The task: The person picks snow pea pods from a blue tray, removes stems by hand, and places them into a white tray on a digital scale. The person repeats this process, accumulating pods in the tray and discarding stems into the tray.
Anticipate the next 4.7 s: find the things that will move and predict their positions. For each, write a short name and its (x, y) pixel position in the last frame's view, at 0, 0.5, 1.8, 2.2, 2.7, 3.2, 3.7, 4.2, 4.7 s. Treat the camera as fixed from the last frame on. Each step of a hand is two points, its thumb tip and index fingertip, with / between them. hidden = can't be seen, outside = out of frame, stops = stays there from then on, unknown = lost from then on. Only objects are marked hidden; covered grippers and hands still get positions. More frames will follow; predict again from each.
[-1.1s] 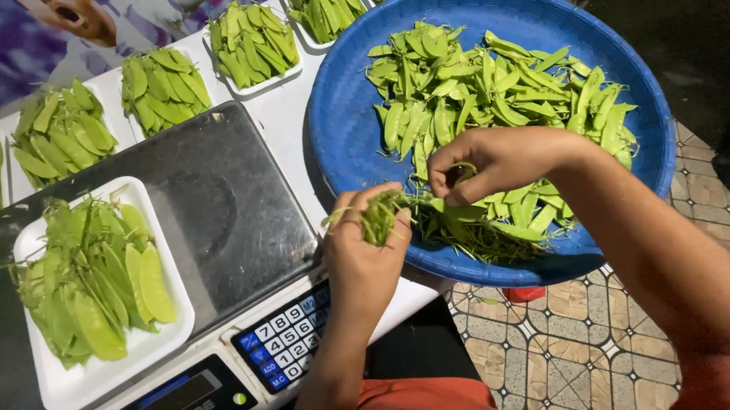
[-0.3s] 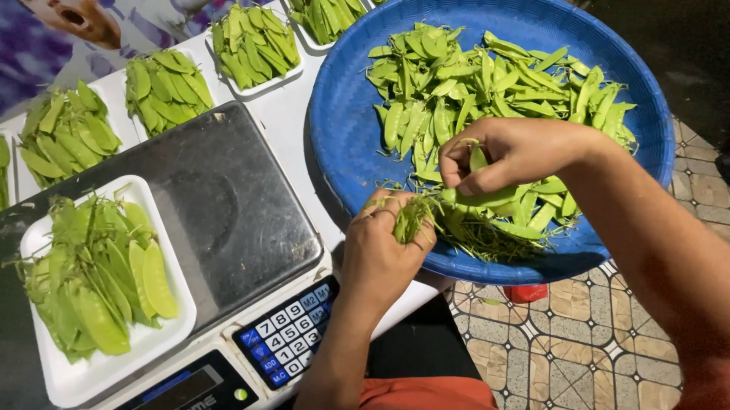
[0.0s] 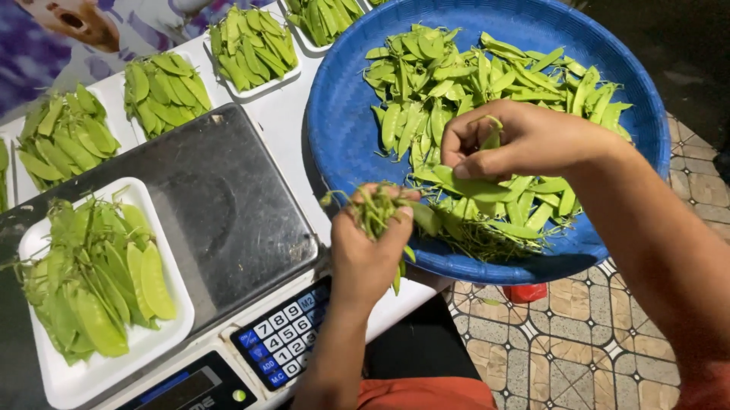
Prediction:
bunch of snow pea pods: (382, 216) (364, 226) (364, 226) (388, 237) (384, 241) (375, 240) (366, 243) (368, 242) (369, 237)
snow pea pod: (490, 138) (401, 177) (409, 193) (392, 193) (430, 166) (374, 235) hidden hidden hidden
snow pea pod: hidden hidden hidden hidden hidden hidden hidden (441, 136) (426, 150)
left hand: (405, 212)/(409, 200) (381, 186)/(378, 177) (384, 196)/(366, 182) (417, 214)/(402, 201) (402, 213)/(401, 219) (387, 216)/(381, 196) (377, 218)/(371, 199) (379, 217)/(372, 197) (383, 212)/(372, 193)
right hand: (459, 174)/(465, 181) (384, 203)/(380, 201) (413, 199)/(413, 185) (397, 193)/(395, 178) (432, 113)/(435, 120) (382, 126)/(386, 140) (396, 117)/(394, 106) (432, 131)/(445, 125) (422, 144)/(427, 134)

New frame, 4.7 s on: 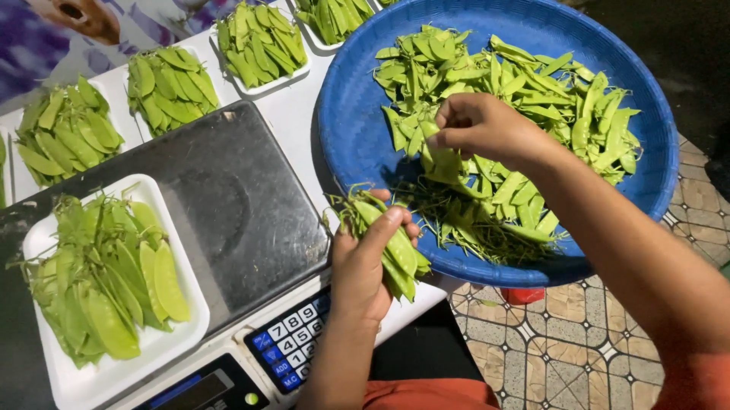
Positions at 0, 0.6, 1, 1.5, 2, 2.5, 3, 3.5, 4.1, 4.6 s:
bunch of snow pea pods: (386, 239) (384, 245) (382, 252) (387, 250) (372, 264) (276, 391) (164, 398) (117, 259) (129, 240) (124, 250)
snow pea pod: (440, 151) (394, 253) hidden hidden hidden hidden hidden hidden hidden hidden
snow pea pod: hidden hidden hidden (463, 84) (395, 258) hidden hidden hidden hidden hidden
left hand: (401, 213)/(388, 194) (406, 229)/(390, 206) (407, 238)/(398, 210) (405, 227)/(395, 208) (412, 253)/(389, 221) (323, 386)/(299, 354) outside/(163, 381) (60, 195)/(9, 189) (87, 226)/(24, 177) (46, 227)/(31, 186)
right hand: (436, 146)/(441, 136) (426, 93)/(420, 103) (419, 84)/(428, 89) (484, 90)/(481, 100) (414, 267)/(398, 261) (403, 335)/(395, 329) outside/(187, 364) (80, 266)/(108, 246) (108, 235)/(138, 212) (136, 214)/(155, 210)

